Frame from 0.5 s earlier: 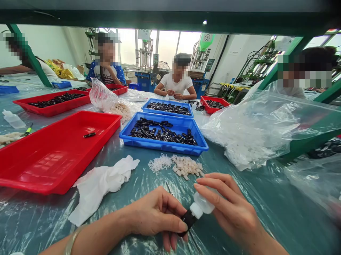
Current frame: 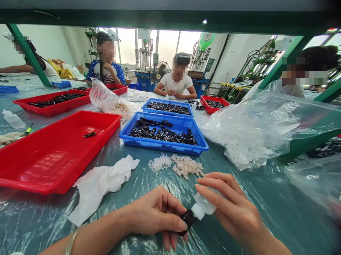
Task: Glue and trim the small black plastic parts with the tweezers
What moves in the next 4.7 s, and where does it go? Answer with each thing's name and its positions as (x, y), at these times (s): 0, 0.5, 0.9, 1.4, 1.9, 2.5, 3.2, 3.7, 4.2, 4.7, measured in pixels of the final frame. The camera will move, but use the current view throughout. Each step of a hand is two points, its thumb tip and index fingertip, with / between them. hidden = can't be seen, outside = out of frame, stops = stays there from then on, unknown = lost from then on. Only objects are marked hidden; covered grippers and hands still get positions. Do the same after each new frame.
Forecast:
small translucent glue bottle: (205, 204) (207, 189) (212, 176) (218, 172) stops
black plastic part: (186, 220) (187, 215) (178, 190) (172, 181) (174, 184) (176, 186) (178, 191) (183, 202) (185, 204) (185, 205)
small white plastic insert: hidden hidden hidden hidden hidden hidden hidden hidden (195, 190) (189, 199)
left hand: (194, 225)/(193, 237) (193, 224)/(195, 226) (185, 200)/(186, 196) (180, 187)/(180, 186) (180, 192)/(182, 185) (181, 191)/(184, 191) (177, 182)/(185, 197) (189, 213)/(192, 204) (191, 213)/(193, 213) (193, 212)/(193, 220)
right hand: (213, 192)/(197, 191) (207, 187)/(199, 175) (200, 179)/(201, 170) (206, 173)/(209, 168) (210, 168)/(220, 157) (191, 186)/(182, 179) (190, 185)/(184, 186) (192, 186)/(188, 189) (196, 193)/(198, 196) (194, 203)/(187, 205)

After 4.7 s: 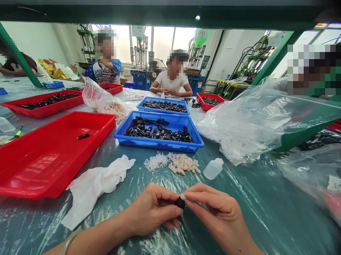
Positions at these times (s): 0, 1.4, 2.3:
left hand: (187, 209)/(188, 217) (181, 210)/(177, 220) (180, 191)/(191, 204)
right hand: (188, 200)/(181, 203) (185, 203)/(175, 202) (179, 211)/(177, 189)

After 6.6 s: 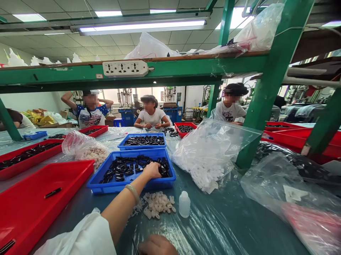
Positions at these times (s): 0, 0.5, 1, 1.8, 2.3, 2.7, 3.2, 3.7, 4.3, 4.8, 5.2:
handful of black plastic parts: (161, 169) (161, 168) (150, 159) (128, 224) (125, 254) outside outside (95, 247) stops
black plastic part: hidden hidden outside outside outside outside outside outside (139, 254) outside outside
left hand: (161, 173)/(159, 169) (160, 170)/(158, 167) (154, 162)/(152, 161) (129, 235)/(128, 231) outside outside/(135, 238) outside/(134, 212) outside/(149, 226) (140, 245)/outside (139, 244)/outside outside

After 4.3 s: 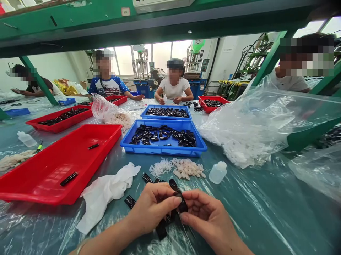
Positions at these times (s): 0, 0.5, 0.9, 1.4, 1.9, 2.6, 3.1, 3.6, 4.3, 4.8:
metal tweezers: (186, 234) (186, 234) (186, 234) (186, 234) (186, 234) (195, 205) (241, 186) hidden (233, 218) (231, 230)
black plastic part: (181, 203) (179, 206) (180, 214) (181, 209) (174, 192) (174, 191) (180, 210) (183, 217) (183, 218) (182, 214)
left hand: (183, 197)/(180, 211) (183, 196)/(175, 210) (190, 210)/(185, 220) (192, 223)/(185, 216) (182, 194)/(179, 197) (180, 196)/(178, 197) (189, 221)/(187, 213) (191, 230)/(190, 228) (191, 230)/(188, 236) (190, 224)/(189, 234)
right hand: (179, 214)/(180, 198) (179, 220)/(177, 199) (184, 207)/(174, 206) (186, 211)/(177, 204) (188, 228)/(184, 215) (208, 215)/(199, 217) (221, 185)/(211, 186) (202, 207)/(203, 197) (198, 216)/(202, 208) (201, 219)/(208, 215)

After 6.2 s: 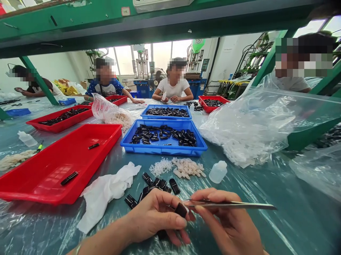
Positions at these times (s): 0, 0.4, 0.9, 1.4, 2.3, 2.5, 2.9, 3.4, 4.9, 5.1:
metal tweezers: (230, 205) (222, 188) (209, 187) (204, 189) (203, 191) (203, 191) (204, 191) (215, 186) (196, 196) (205, 208)
black plastic part: (181, 210) (181, 212) (185, 220) (186, 219) (186, 219) (186, 220) (186, 219) (185, 217) (184, 214) (184, 211)
left hand: (189, 222)/(190, 220) (192, 232)/(190, 216) (187, 245)/(193, 223) (187, 242)/(193, 224) (188, 242)/(193, 224) (188, 241)/(192, 224) (189, 241)/(192, 224) (191, 237)/(195, 224) (192, 235)/(198, 217) (190, 231)/(196, 213)
right hand: (201, 207)/(207, 198) (207, 190)/(202, 187) (199, 189)/(198, 188) (196, 189)/(195, 190) (195, 189)/(194, 192) (194, 189)/(194, 193) (194, 190)/(194, 193) (208, 185)/(205, 185) (198, 197)/(193, 194) (194, 201)/(182, 192)

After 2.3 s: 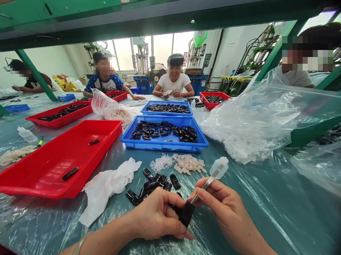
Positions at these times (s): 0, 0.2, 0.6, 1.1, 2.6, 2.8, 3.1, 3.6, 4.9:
metal tweezers: (206, 186) (205, 186) (206, 186) (218, 182) (197, 192) (207, 203) stops
black plastic part: (187, 214) (187, 214) (187, 214) (186, 212) (185, 209) (185, 206) (185, 204) (186, 204) (188, 208)
left hand: (189, 235)/(193, 218) (190, 235)/(193, 218) (190, 235)/(193, 218) (192, 231)/(196, 219) (194, 229)/(199, 212) (192, 225)/(197, 208) (192, 221)/(196, 207) (193, 221)/(197, 209) (194, 225)/(194, 214)
right hand: (196, 185)/(196, 188) (196, 185)/(196, 188) (195, 185)/(196, 189) (210, 181)/(207, 181) (199, 192)/(194, 189) (195, 197)/(184, 188) (190, 202)/(177, 194) (191, 201)/(182, 201) (196, 194)/(198, 197)

